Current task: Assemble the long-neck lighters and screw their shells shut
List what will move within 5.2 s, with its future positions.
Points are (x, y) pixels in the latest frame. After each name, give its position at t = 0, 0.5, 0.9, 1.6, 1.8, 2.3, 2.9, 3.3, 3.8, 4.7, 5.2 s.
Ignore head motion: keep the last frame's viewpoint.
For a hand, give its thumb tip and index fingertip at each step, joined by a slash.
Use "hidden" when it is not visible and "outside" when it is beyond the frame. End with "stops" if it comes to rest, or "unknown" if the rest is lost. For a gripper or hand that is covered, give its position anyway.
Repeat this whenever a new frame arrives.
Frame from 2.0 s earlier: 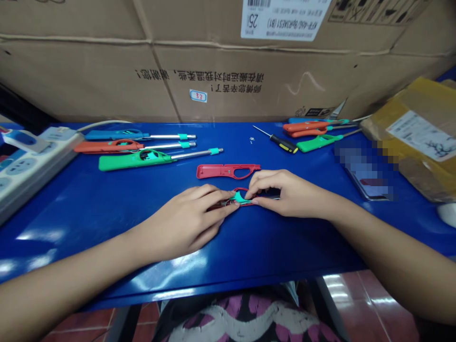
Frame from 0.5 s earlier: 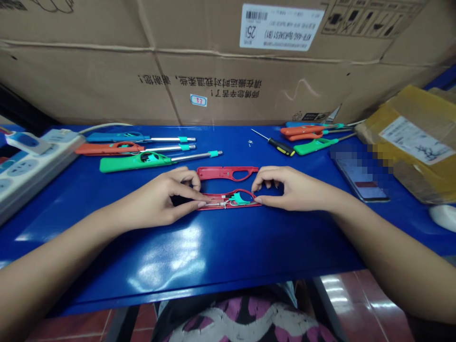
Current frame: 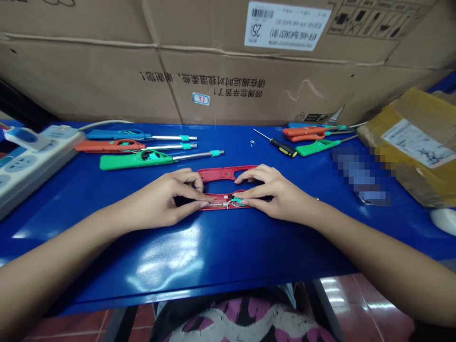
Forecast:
red lighter shell half: (225, 174) (228, 174) (226, 173) (230, 192) (231, 195) (230, 198) (230, 201) (229, 201) (227, 200) hidden hidden
left hand: (205, 203)/(219, 203) (204, 187)/(212, 180) (207, 183)/(202, 174) (198, 186)/(204, 191) (201, 193)/(213, 185) (208, 210)/(217, 197) (209, 211)/(216, 198) (209, 211)/(215, 197) (209, 211)/(215, 200) (209, 211)/(216, 196) (214, 207)/(212, 204)
right hand: (243, 201)/(233, 198) (259, 169)/(245, 162) (259, 173)/(246, 161) (259, 206)/(246, 187) (257, 210)/(247, 189) (248, 208)/(239, 191) (248, 210)/(238, 193) (248, 210)/(237, 192) (247, 207)/(236, 191) (245, 208)/(238, 193) (245, 203)/(243, 196)

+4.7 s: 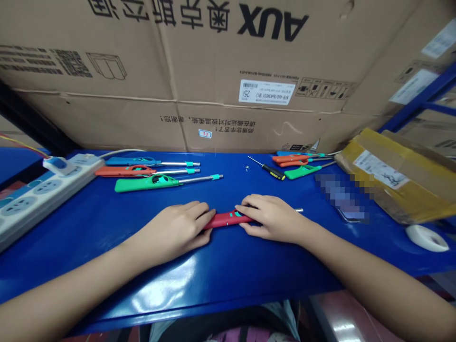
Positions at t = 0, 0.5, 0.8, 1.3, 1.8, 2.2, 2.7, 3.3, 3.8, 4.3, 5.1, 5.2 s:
red long-neck lighter: (229, 219) (229, 217) (230, 212) (229, 225) (215, 206) (221, 213) (220, 218) (222, 212) (226, 210) (225, 213) (238, 220) (246, 223)
tiny silver screw: hidden hidden hidden hidden hidden hidden hidden hidden hidden hidden (240, 161) (228, 164)
left hand: (211, 228)/(216, 215) (216, 224)/(213, 222) (211, 217)/(207, 220) (225, 233)/(218, 234) (212, 210)/(203, 220) (219, 219)/(211, 225) (215, 212)/(212, 231) (220, 212)/(220, 223) (216, 223)/(224, 200) (206, 214)/(214, 212) (220, 234)/(225, 216) (228, 242)/(232, 220)
right hand: (242, 226)/(236, 212) (242, 221)/(240, 214) (249, 211)/(251, 212) (240, 224)/(243, 224) (262, 197)/(258, 193) (248, 211)/(245, 209) (251, 210)/(240, 206) (246, 209)/(238, 202) (261, 184)/(260, 168) (272, 173)/(268, 167) (278, 167)/(275, 164) (276, 163)/(274, 163)

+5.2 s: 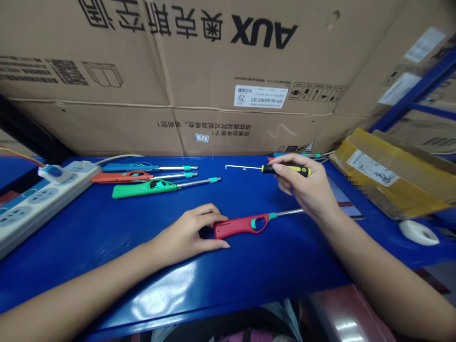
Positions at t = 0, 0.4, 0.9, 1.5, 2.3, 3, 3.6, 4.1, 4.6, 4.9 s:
black and yellow screwdriver: (271, 169) hidden (234, 194) (229, 186) hidden hidden hidden hidden hidden hidden
tiny silver screw: (226, 167) (215, 190) (209, 202) (210, 201) (216, 216) (216, 217) (213, 219) (225, 223) (223, 238) (223, 238)
left hand: (227, 245)/(231, 222) (227, 229)/(227, 206) (212, 208)/(214, 198) (212, 207)/(210, 209) (215, 217)/(217, 217) (217, 220)/(219, 222) (216, 221)/(214, 224) (227, 242)/(226, 213) (231, 251)/(235, 231) (231, 251)/(236, 230)
right hand: (272, 166)/(270, 165) (262, 171)/(268, 176) (254, 181)/(260, 186) (252, 178)/(254, 178) (252, 187)/(252, 186) (247, 196)/(246, 190) (241, 212)/(243, 199) (259, 188)/(260, 185) (246, 209)/(248, 201) (245, 210)/(247, 200)

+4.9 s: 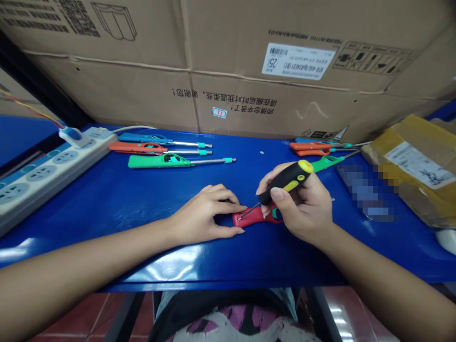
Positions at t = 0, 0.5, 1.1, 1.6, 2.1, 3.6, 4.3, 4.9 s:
black and yellow screwdriver: (274, 189) (271, 192) (270, 192) (271, 192) (268, 193) (254, 187) stops
right hand: (268, 192)/(271, 183) (263, 197)/(267, 185) (262, 198)/(265, 185) (264, 199)/(267, 187) (260, 201)/(262, 186) (260, 191)/(240, 160) (263, 193)/(242, 168) (259, 198)/(238, 163)

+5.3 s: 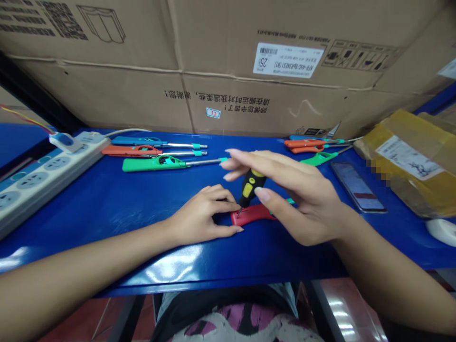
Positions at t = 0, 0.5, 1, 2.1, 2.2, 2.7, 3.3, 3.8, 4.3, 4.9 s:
red long-neck lighter: (258, 213) (252, 216) (257, 213) (253, 215) (252, 215) (258, 213) (258, 216) (252, 213) (232, 203) (232, 169)
black and yellow screwdriver: (249, 188) (259, 187) (246, 186) (251, 186) (252, 185) (249, 188) (245, 187) (294, 143) (271, 164) (270, 165)
left hand: (241, 229)/(244, 215) (242, 230)/(244, 215) (242, 230)/(244, 215) (241, 229)/(245, 213) (242, 229)/(246, 213) (242, 229)/(244, 214) (240, 225)/(244, 212) (226, 225)/(233, 208) (226, 209)/(224, 202) (224, 189)/(229, 165)
right hand: (254, 196)/(227, 163) (246, 197)/(235, 169) (253, 193)/(227, 167) (250, 196)/(231, 169) (249, 196)/(233, 166) (255, 192)/(229, 168) (253, 193)/(234, 182) (302, 139)/(307, 120) (273, 167)/(273, 165) (240, 184)/(239, 192)

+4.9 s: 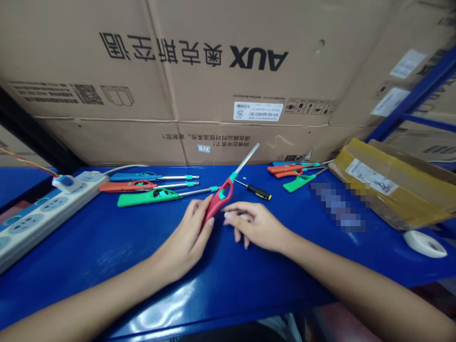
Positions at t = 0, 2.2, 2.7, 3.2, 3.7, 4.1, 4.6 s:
red long-neck lighter: (219, 199) hidden (296, 179) stops
green long-neck lighter: (151, 197) (162, 202) (201, 222) (220, 226) (222, 233) (221, 234) (223, 226)
left hand: (213, 219)/(218, 195) (162, 206)/(167, 202) (205, 230)/(213, 216) (211, 236)/(220, 220) (206, 213)/(212, 204) (207, 247)/(210, 229) (210, 229)/(215, 222)

